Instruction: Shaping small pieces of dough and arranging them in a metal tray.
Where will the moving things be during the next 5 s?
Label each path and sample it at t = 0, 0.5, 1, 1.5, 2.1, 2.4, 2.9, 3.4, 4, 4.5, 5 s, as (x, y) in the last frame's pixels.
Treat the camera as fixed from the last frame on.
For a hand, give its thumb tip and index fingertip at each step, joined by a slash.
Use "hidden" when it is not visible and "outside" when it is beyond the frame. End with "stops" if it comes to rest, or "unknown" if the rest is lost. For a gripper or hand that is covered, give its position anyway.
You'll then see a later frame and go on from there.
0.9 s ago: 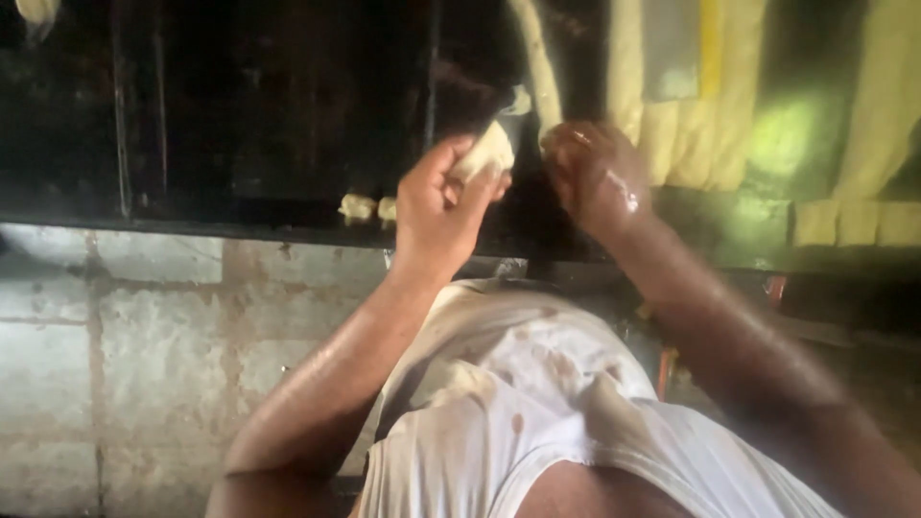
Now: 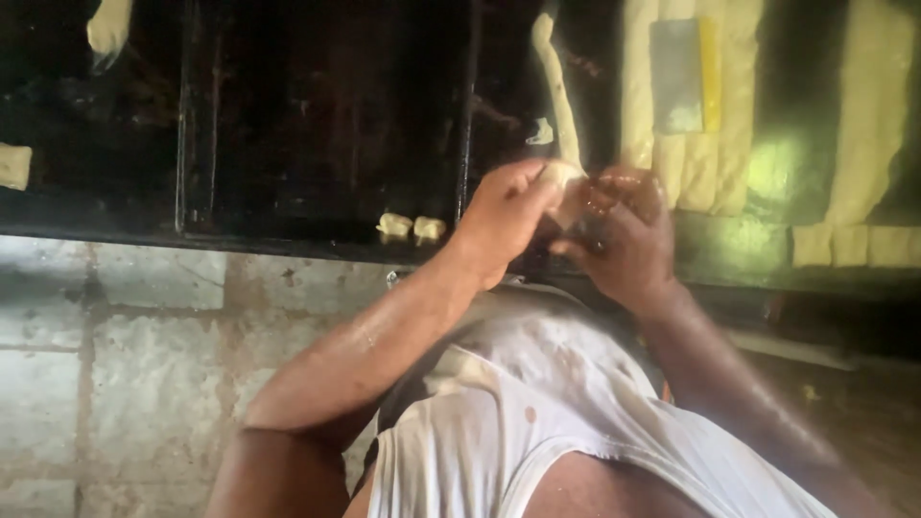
small dough piece: (563, 181) (610, 205) (535, 220) (535, 224) (470, 227) (378, 224) (381, 221) (340, 234) stops
small dough piece: (812, 246) (812, 246) (812, 246) (812, 246) (812, 246) (812, 246) hidden hidden (735, 286) (469, 190) (548, 220)
left hand: (560, 181)/(579, 183) (601, 228)/(579, 230) (518, 235)/(491, 244) (535, 230)/(542, 205) (462, 230)/(422, 160) (367, 193)/(359, 166) (393, 221)/(399, 214) (361, 208)/(370, 172) (601, 274)/(598, 223) (479, 197)/(471, 182) (548, 240)/(553, 199)
right hand: (550, 243)/(577, 196) (611, 219)/(610, 190) (582, 222)/(576, 195) (540, 263)/(553, 229) (505, 232)/(498, 208) (414, 207)/(412, 192) (590, 173)/(580, 167) (882, 230)/(888, 215) (741, 299)/(749, 283) (572, 204)/(562, 190) (587, 212)/(595, 200)

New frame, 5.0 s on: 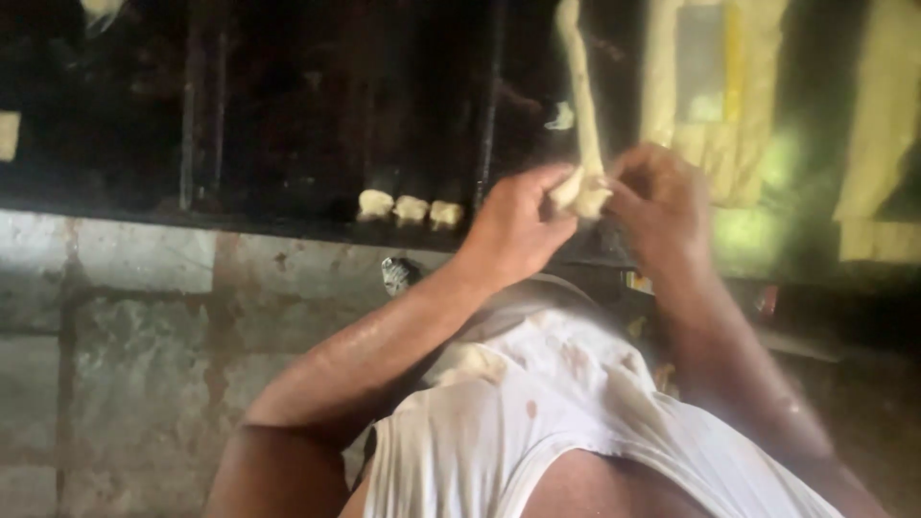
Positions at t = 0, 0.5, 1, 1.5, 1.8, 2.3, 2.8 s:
small dough piece: (580, 193) (598, 204) (624, 215) (580, 198) (546, 194) (538, 180) (537, 204)
left hand: (573, 216)/(578, 174) (584, 183)/(595, 180) (603, 225)/(588, 209) (579, 202)/(577, 192) (546, 186)/(539, 162) (538, 174)/(540, 156) (529, 199)/(502, 130)
right hand: (609, 189)/(617, 177) (589, 228)/(600, 198) (622, 203)/(619, 192) (582, 235)/(585, 223) (575, 260)/(571, 251) (567, 224)/(589, 170) (547, 191)/(554, 174)

